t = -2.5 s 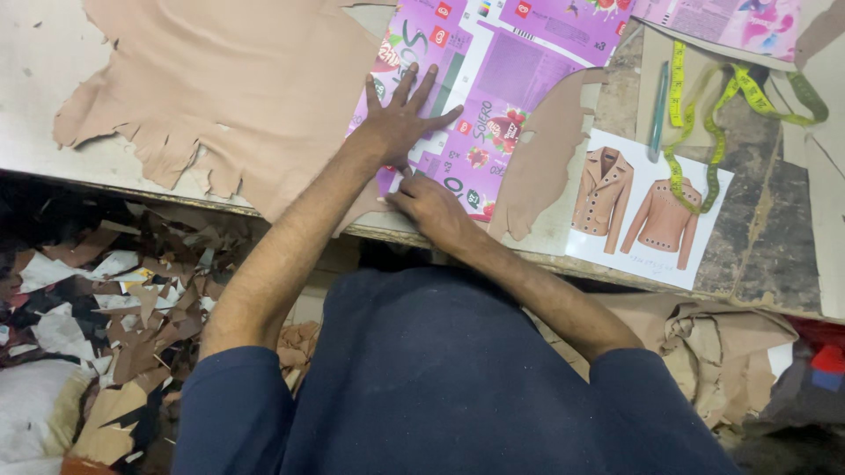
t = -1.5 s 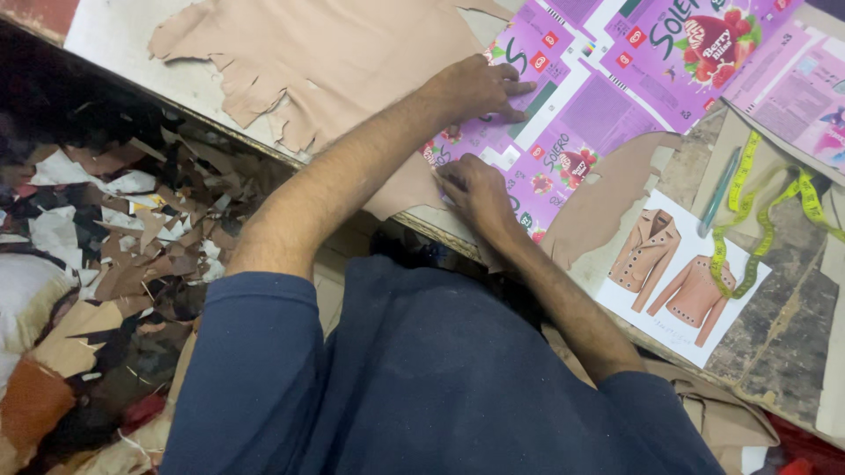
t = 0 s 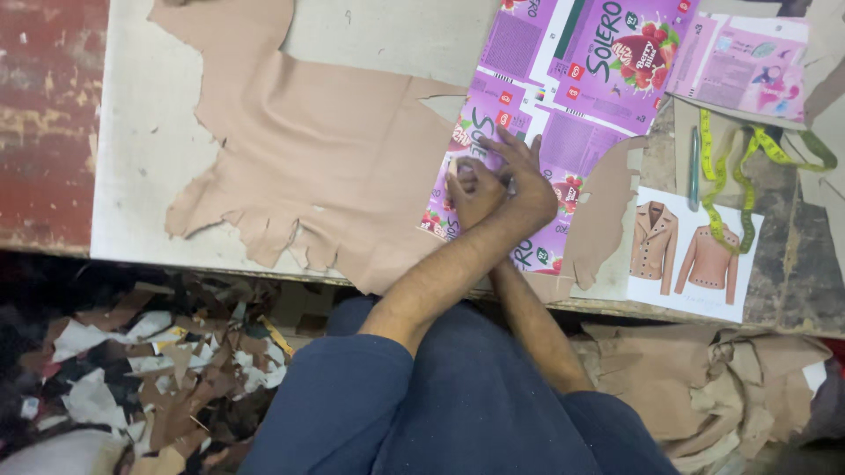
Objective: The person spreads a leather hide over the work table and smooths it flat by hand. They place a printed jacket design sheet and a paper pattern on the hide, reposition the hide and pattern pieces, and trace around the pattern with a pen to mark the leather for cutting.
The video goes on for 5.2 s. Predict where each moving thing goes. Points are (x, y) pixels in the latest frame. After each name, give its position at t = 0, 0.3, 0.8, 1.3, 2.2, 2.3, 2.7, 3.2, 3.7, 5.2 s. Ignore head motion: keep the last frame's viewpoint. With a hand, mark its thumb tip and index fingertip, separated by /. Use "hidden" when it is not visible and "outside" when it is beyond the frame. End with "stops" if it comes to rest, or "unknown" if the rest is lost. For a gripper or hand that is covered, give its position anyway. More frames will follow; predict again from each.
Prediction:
jacket pattern card, purple printed on one side and cream on the other: (561, 92) (561, 92) (561, 92) (561, 92) (561, 92) (561, 92) (561, 92) (561, 92) (558, 100) (422, 25)
small pale tailor's chalk: (453, 166) (460, 129) (532, 191) (602, 250) (615, 241) stops
left hand: (495, 169)/(544, 130) (505, 157)/(544, 131) (496, 171)/(516, 149) (486, 208)/(493, 177) (488, 268)/(513, 220) (487, 270)/(508, 228) (487, 268)/(509, 216) (484, 266)/(501, 219) (459, 212)/(485, 199) (353, 147)/(363, 123)
right hand: (448, 180)/(456, 165) (454, 138)/(465, 123) (435, 226)/(443, 216) (596, 261)/(615, 253) (488, 137)/(533, 86) (437, 136)/(473, 82) (511, 149)/(562, 105) (427, 130)/(460, 75) (529, 237)/(579, 226) (373, 237)/(366, 189)

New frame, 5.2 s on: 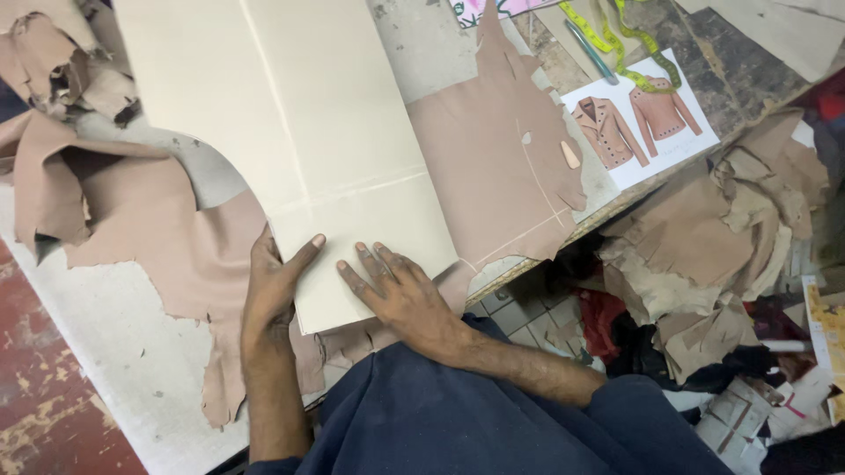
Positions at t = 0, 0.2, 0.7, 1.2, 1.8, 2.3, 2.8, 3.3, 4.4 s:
jacket pattern card, purple printed on one side and cream on the other: (291, 112) (288, 123) (287, 133) (291, 139) stops
small pale tailor's chalk: (570, 154) (570, 154) (563, 152) (409, 187) (377, 201) (332, 213) (273, 229) (252, 234) (488, 94)
left hand: (309, 243)/(301, 216) (309, 248)/(275, 223) (417, 259)/(387, 231) (427, 225)/(393, 210) (423, 228)/(391, 212) (425, 227)/(393, 212) (425, 226)/(392, 211) (416, 231)/(390, 212) (382, 244)/(339, 245)
right hand: (379, 300)/(344, 268) (455, 244)/(450, 202) (571, 164)/(571, 149) (426, 185)/(414, 174) (393, 196)/(381, 193) (346, 208)/(334, 205) (284, 223)/(275, 221) (255, 233)/(256, 227) (497, 103)/(489, 90)

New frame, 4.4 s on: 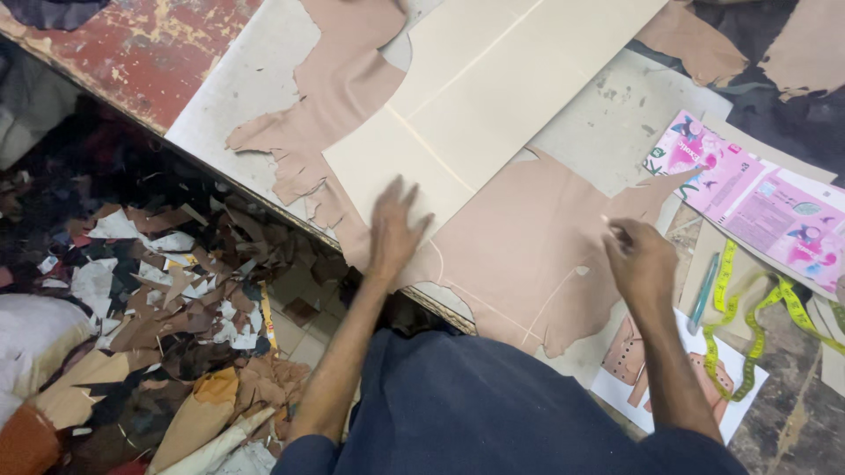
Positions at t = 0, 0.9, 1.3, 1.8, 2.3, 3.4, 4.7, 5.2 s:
jacket pattern card, purple printed on one side and cream on the other: (482, 79) (513, 112) (536, 133) (614, 176) (590, 167) (600, 180) (594, 174) (587, 172)
small pale tailor's chalk: (606, 222) hidden hidden hidden hidden hidden (686, 310) (686, 310)
left hand: (429, 214)/(410, 179) (397, 184)/(378, 170) (519, 252)/(526, 247) (501, 307)/(505, 286) (428, 243)/(431, 230) (429, 242)/(431, 232) (423, 243)/(426, 225) (417, 237)/(419, 220)
right hand: (605, 238)/(612, 226) (555, 304)/(565, 275) (645, 217)/(586, 158) (573, 266)/(593, 246) (560, 254)/(582, 243) (565, 270)/(576, 277) (528, 330)/(540, 310) (531, 331)/(544, 311)

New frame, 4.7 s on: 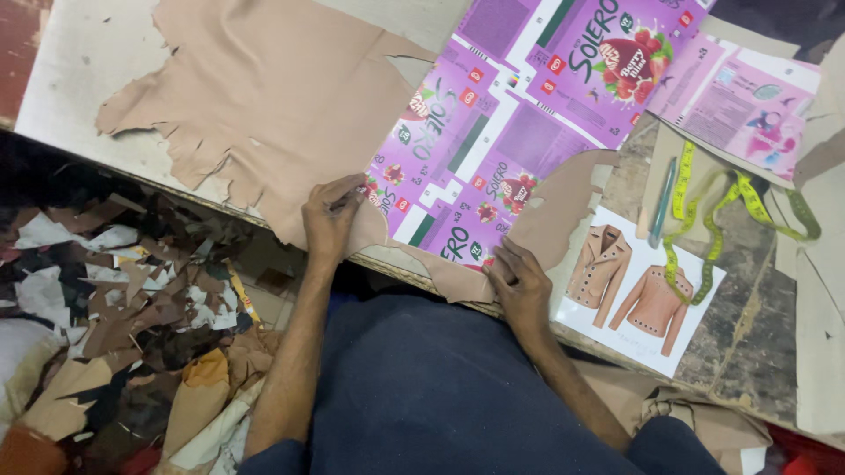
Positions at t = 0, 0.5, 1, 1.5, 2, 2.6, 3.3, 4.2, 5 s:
jacket pattern card, purple printed on one side and cream on the other: (535, 86) (529, 85) (532, 90) (531, 84) (539, 86) (539, 83) (539, 83) (539, 83) (323, 1)
left hand: (362, 197)/(360, 177) (355, 191)/(354, 172) (362, 197)/(364, 173) (365, 198)/(366, 170) (363, 201)/(369, 176) (460, 256)/(461, 176) (463, 259)/(456, 174) (449, 264)/(454, 169) (259, 112)/(242, 105)
right hand: (487, 269)/(497, 247) (490, 270)/(501, 247) (492, 273)/(505, 251) (491, 275)/(505, 250) (490, 277)/(504, 252) (504, 188)/(546, 127) (377, 65)/outside (500, 247)/(536, 218) (362, 273)/(346, 247)

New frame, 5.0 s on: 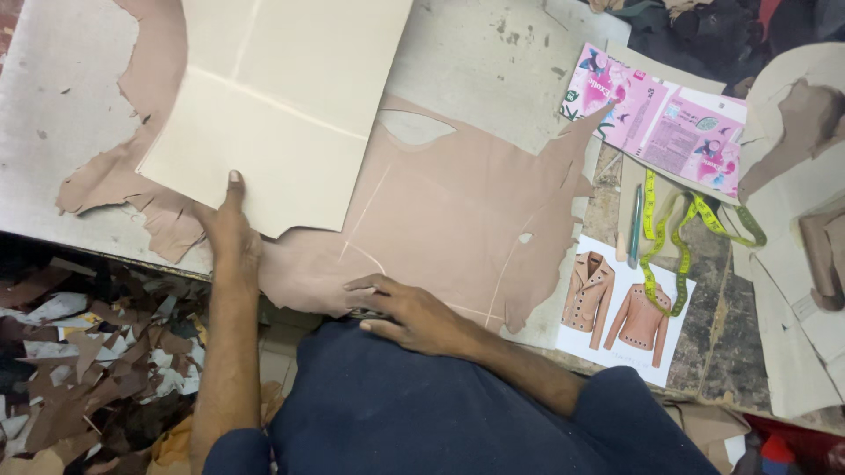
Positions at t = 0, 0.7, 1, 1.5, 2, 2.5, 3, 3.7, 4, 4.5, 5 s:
jacket pattern card, purple printed on one side and cream on the other: (293, 59) (331, 72) (320, 70) (353, 61) (363, 65) (362, 65) (369, 37) (366, 31) (367, 39) (365, 42) (367, 49)
left hand: (237, 173)/(215, 166) (259, 187)/(233, 185) (250, 191)/(229, 182) (267, 166)/(252, 163) (272, 171)/(261, 169) (277, 175)/(238, 161) (281, 162)/(258, 136) (299, 163)/(283, 140) (296, 185)/(284, 158) (293, 198)/(259, 160) (294, 200)/(255, 160)
right hand: (365, 331)/(345, 305) (373, 266)/(359, 233) (394, 186)/(404, 147) (419, 75)/(440, 41) (414, 88)/(439, 58) (413, 86)/(438, 57) (414, 84)/(444, 55) (414, 81)/(445, 59) (414, 83)/(443, 58) stops

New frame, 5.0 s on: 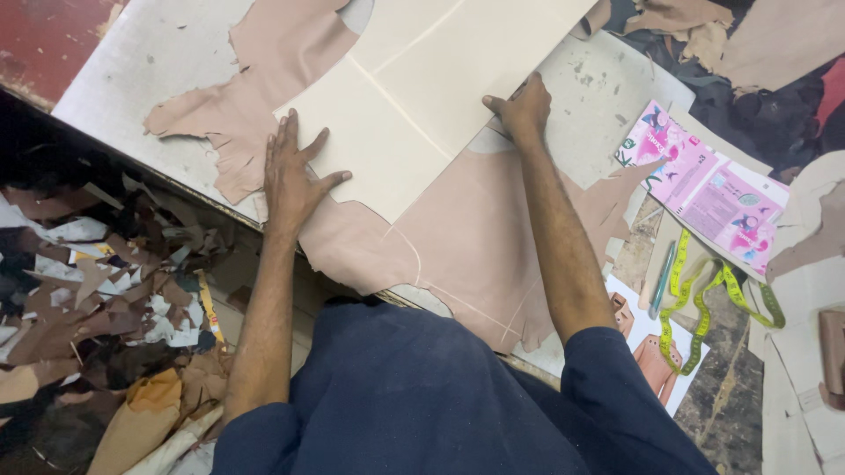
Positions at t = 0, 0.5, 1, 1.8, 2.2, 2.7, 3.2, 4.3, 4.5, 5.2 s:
small pale tailor's chalk: (646, 296) (646, 296) (646, 296) (635, 284) (400, 228) (382, 216) (339, 206) (390, 207) (400, 208) hidden
left hand: (350, 179)/(325, 133) (345, 164)/(346, 116) (343, 145)/(381, 114) (344, 166)/(382, 112) (355, 183)/(375, 114) (354, 184)/(380, 121) (332, 166)/(384, 118) (348, 150)/(375, 110) (358, 184)/(370, 124) (357, 208)/(351, 162)
right hand: (481, 97)/(516, 81) (484, 100)/(528, 78) (559, 283)/(582, 262) (628, 287)/(639, 287) (412, 240)/(413, 227) (387, 224)/(386, 215) (354, 213)/(342, 204) (348, 218)/(350, 215) (399, 218)/(405, 206) (306, 126)/(292, 114)

